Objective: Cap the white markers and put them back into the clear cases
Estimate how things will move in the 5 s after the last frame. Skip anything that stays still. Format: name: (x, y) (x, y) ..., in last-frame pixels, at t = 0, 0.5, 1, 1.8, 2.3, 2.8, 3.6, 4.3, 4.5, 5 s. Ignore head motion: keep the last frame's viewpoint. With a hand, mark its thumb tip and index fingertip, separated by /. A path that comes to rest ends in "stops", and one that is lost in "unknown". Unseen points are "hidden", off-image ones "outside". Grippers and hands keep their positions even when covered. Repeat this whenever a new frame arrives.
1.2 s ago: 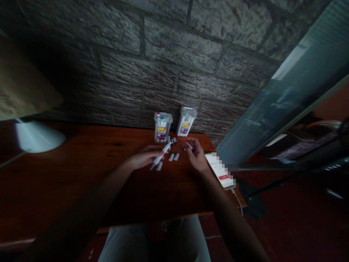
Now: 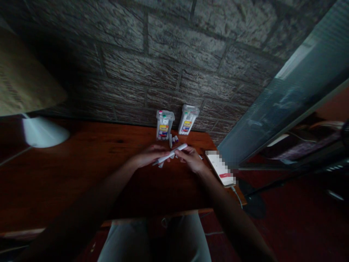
white marker with pink ends: (167, 156) (174, 153) (188, 128) (189, 144) (187, 144) (183, 149) (181, 147) (180, 148) (182, 148) (179, 152)
white marker cap with pink end: (183, 147) (184, 142) (194, 118) (197, 134) (193, 133) (189, 137) (185, 134) (183, 135) (187, 136) (184, 139)
left hand: (170, 154)/(171, 157) (172, 156)/(174, 157) (165, 142)/(161, 148) (167, 151)/(165, 150) (166, 149)/(165, 150) (168, 146)/(165, 148) stops
right hand: (176, 152)/(174, 152) (179, 147)/(180, 138) (192, 120)/(194, 117) (199, 126)/(194, 134) (196, 126)/(190, 135) (190, 129)/(187, 137) (187, 127)/(183, 134) (185, 129)/(182, 136) (187, 129)/(185, 139) (185, 130)/(182, 140)

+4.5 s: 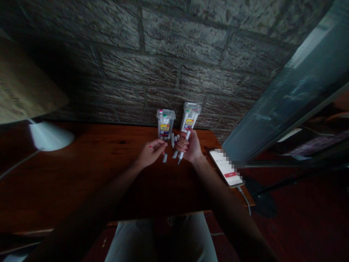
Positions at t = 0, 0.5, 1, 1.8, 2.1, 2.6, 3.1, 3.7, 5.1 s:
white marker with pink ends: (184, 148) (181, 152) (182, 149) (181, 151) (181, 149) (177, 148) (177, 145) (173, 144) (188, 147)
white marker cap with pink end: (188, 135) (186, 139) (185, 134) (186, 138) (184, 138) (183, 136) (183, 134) (176, 130) (194, 136)
left hand: (168, 145)/(167, 148) (168, 145)/(166, 149) (168, 146)/(167, 149) (171, 147)/(169, 150) (177, 155)/(175, 159) (176, 155)/(175, 152) (175, 156)/(174, 153) (175, 154)/(175, 150) (168, 141)/(165, 148)
right hand: (188, 128)/(187, 138) (186, 129)/(184, 139) (186, 126)/(182, 133) (185, 131)/(184, 138) (184, 130)/(180, 137) (187, 127)/(182, 135) (186, 127)/(179, 136) (173, 134)/(174, 127) (196, 127)/(192, 139)

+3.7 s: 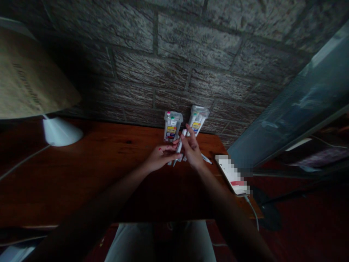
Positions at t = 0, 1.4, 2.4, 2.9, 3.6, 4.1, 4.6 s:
white marker with pink ends: (179, 147) (194, 152) (190, 149) (190, 151) (190, 151) (190, 155) (183, 150)
white marker cap with pink end: (184, 133) (201, 141) (196, 138) (195, 139) (195, 139) (197, 142) (189, 139)
left hand: (181, 158)/(180, 153) (175, 143)/(171, 151) (175, 145)/(171, 152) (175, 144)/(171, 152) (174, 145)/(171, 152) (174, 145)/(172, 152) (181, 153)/(180, 154)
right hand: (181, 137)/(181, 130) (204, 132)/(199, 143) (199, 130)/(194, 143) (198, 130)/(193, 144) (197, 132)/(192, 143) (196, 134)/(195, 145) (191, 130)/(187, 139)

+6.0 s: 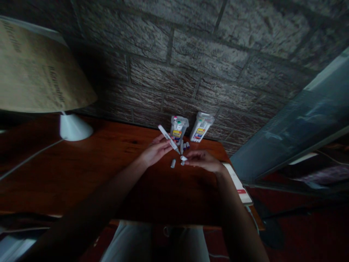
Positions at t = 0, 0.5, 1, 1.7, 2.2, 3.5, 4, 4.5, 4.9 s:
white marker with pink ends: (170, 140) (170, 141) (178, 145) (184, 148) (202, 150) (191, 140) (192, 112) (182, 130) hidden
white marker cap with pink end: (161, 129) (159, 133) (164, 145) (181, 153) (192, 159) (177, 146) (183, 121) hidden hidden
white marker cap with pink end: (183, 158) (183, 151) (195, 143) (192, 137) (212, 141) (204, 135) (201, 104) (184, 120) hidden
left hand: (170, 141)/(170, 136) (172, 143)/(171, 139) (177, 148)/(180, 146) (185, 158)/(182, 154) (179, 146)/(177, 152) (175, 143)/(176, 146) (163, 133)/(165, 140) stops
right hand: (187, 162)/(185, 159) (186, 150)/(182, 148) (188, 146)/(187, 144) (187, 143)/(195, 131) (223, 137)/(209, 142) (199, 137)/(199, 133) (193, 107)/(200, 100) (182, 121)/(181, 120) (188, 131)/(187, 132)

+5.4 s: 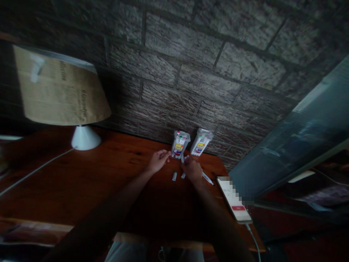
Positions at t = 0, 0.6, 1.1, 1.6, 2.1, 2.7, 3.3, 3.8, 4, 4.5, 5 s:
white marker with teal ends: (183, 160) (178, 167) (171, 158) (168, 157) (173, 158) (183, 161) (185, 164) (183, 159) (177, 150) (173, 149) (175, 155)
white marker cap with teal end: (183, 175) (184, 175) (184, 175) (177, 175) (179, 172) (201, 162) (200, 161) (179, 169) (171, 172) stops
left hand: (172, 152)/(170, 157) (180, 160)/(181, 160) (174, 150)/(173, 150) (171, 148)/(166, 151) (175, 155)/(175, 151) (182, 164)/(182, 159) (182, 169)/(184, 164) (179, 165)/(181, 160) (177, 160)/(177, 152) (176, 156)/(174, 152) (178, 160)/(177, 157)
right hand: (183, 164)/(184, 162) (181, 174)/(178, 172) (184, 178)/(181, 175) (178, 176)/(176, 173) (178, 170)/(175, 167) (189, 160)/(189, 158) (191, 159)/(183, 164) (198, 157)/(188, 171) (200, 157)/(200, 162) (175, 179)/(174, 173) (176, 178)/(176, 170)

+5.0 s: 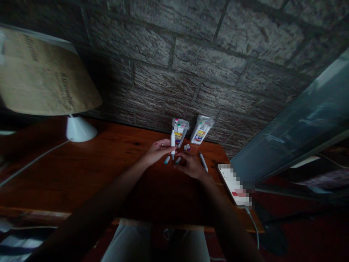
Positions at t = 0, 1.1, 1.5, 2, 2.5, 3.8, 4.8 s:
white marker with teal ends: (173, 143) (167, 139) (173, 147) (186, 148) (184, 150) (178, 144) (165, 136)
white marker cap with teal end: (167, 160) (167, 160) (167, 160) (167, 160) (167, 160) (167, 160) (184, 146)
white marker cap with teal end: (178, 161) (186, 149) (190, 151) (200, 146) (197, 145) (181, 131) (154, 128)
left hand: (177, 148)/(175, 144) (173, 142)/(171, 140) (178, 149)/(178, 145) (178, 149)/(178, 143) (182, 157)/(182, 154) (177, 147)/(177, 144) (168, 138)/(166, 136)
right hand: (175, 165)/(175, 158) (181, 149)/(179, 145) (182, 149)/(181, 147) (191, 147)/(191, 150) (209, 138)/(191, 144) (189, 142)/(181, 141) (182, 149)/(185, 146)

